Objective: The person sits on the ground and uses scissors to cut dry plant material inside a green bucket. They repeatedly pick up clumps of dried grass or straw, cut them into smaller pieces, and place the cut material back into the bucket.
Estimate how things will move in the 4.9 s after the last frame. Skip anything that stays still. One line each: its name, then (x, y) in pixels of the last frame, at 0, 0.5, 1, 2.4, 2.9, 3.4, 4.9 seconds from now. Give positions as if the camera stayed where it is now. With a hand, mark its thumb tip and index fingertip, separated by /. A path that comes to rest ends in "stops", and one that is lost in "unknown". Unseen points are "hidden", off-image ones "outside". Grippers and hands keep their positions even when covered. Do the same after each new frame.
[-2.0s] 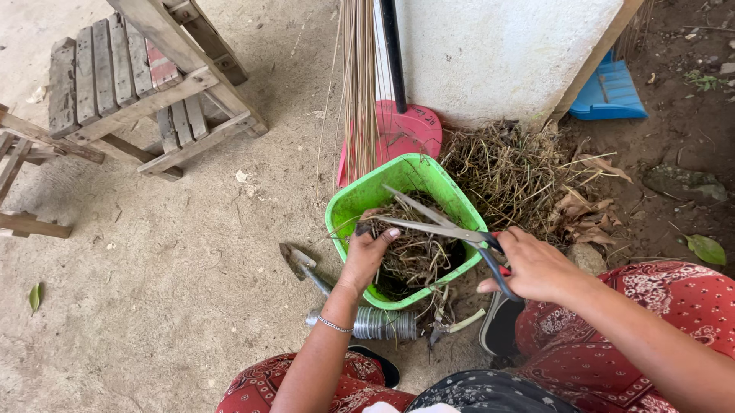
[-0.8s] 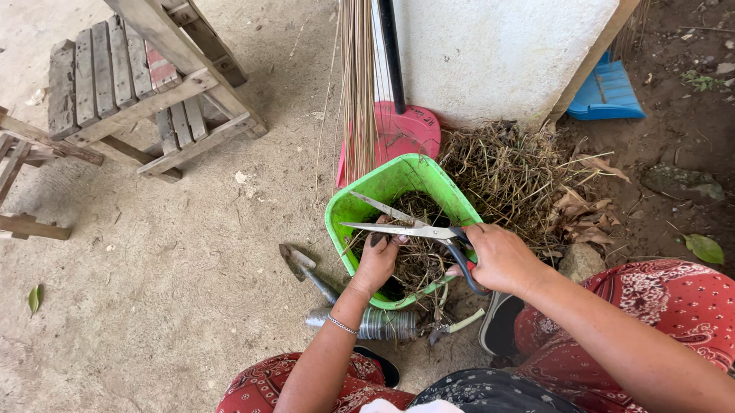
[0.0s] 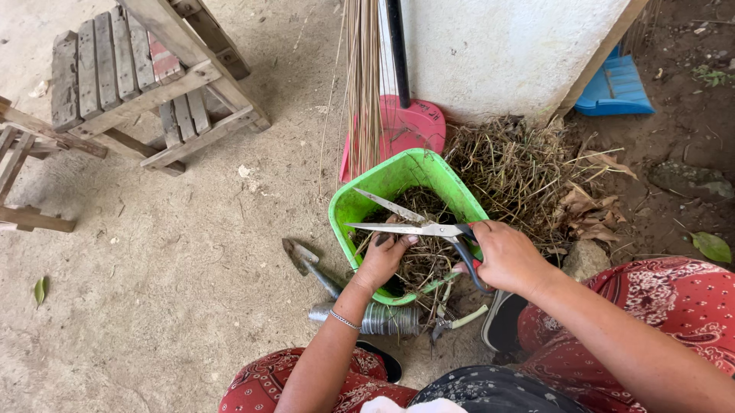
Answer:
large black-handled scissors: (446, 231) (480, 225) (457, 241) (445, 256) (478, 247) (487, 249) (441, 274)
left hand: (411, 241)/(405, 227) (397, 227)/(388, 210) (410, 242)/(399, 226) (415, 244)/(405, 243) (398, 222)/(384, 202) (399, 276)/(401, 233) (395, 247)/(393, 235)
right hand: (454, 268)/(474, 229) (489, 263)/(505, 236) (462, 270)/(483, 254) (452, 294)/(480, 289) (485, 286)/(501, 290) (499, 291)/(514, 299) (444, 312)/(457, 314)

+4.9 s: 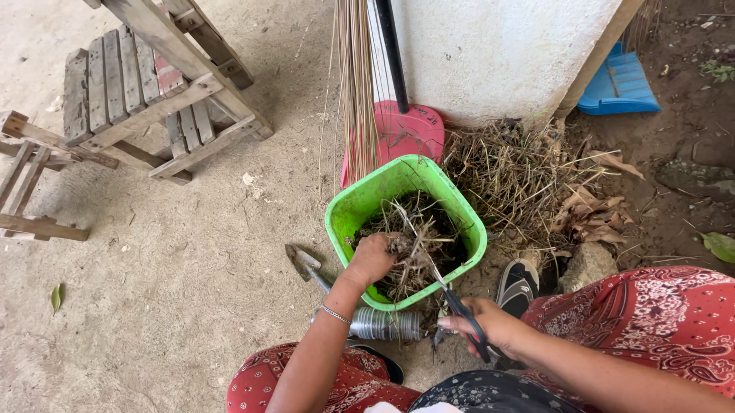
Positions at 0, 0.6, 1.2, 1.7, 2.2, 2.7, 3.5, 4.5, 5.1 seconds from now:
large black-handled scissors: (441, 281) (441, 278) (462, 290) (480, 297) (455, 284) (456, 284) (459, 282) (450, 287) (445, 281)
left hand: (396, 254)/(394, 242) (397, 251)/(397, 232) (430, 260)/(402, 216) (405, 224)/(387, 214) (411, 241)/(402, 237) (416, 245)/(401, 237) (408, 243)/(399, 229) (408, 238)/(399, 235) (421, 256)/(415, 248)
right hand: (444, 320)/(458, 322) (444, 318)/(456, 321) (482, 315)/(474, 344) (499, 330)/(497, 349) (463, 327)/(469, 320) (466, 314)/(468, 330) (465, 326)/(474, 323) (462, 324)/(465, 324) (446, 314)/(461, 325)

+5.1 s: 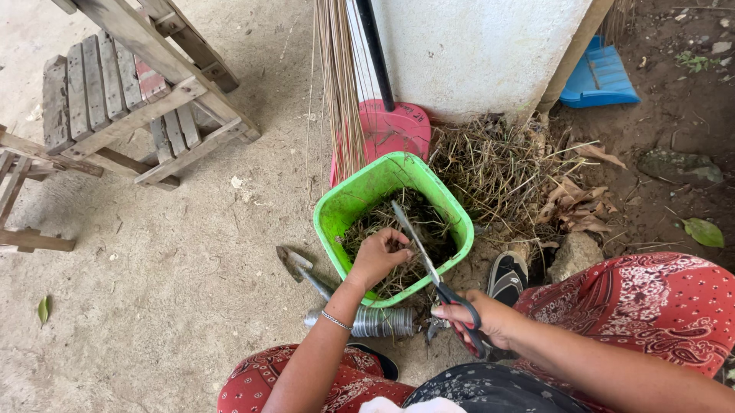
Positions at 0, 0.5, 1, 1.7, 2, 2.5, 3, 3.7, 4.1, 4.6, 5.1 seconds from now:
left hand: (409, 251)/(404, 243) (401, 243)/(393, 240) (391, 234)/(388, 226) (395, 236)/(385, 231) (410, 249)/(393, 240) (401, 239)/(392, 236) (390, 265)/(371, 237) (378, 256)/(392, 233) (389, 242)/(383, 232) (392, 253)/(389, 246) (401, 253)/(397, 254)
right hand: (436, 308)/(451, 318) (442, 316)/(454, 329) (447, 320)/(453, 322) (446, 322)/(451, 320) (446, 323)/(447, 330) (440, 326)/(448, 320) (461, 312)/(464, 323) (451, 306)/(454, 322) (440, 309)/(450, 307) stops

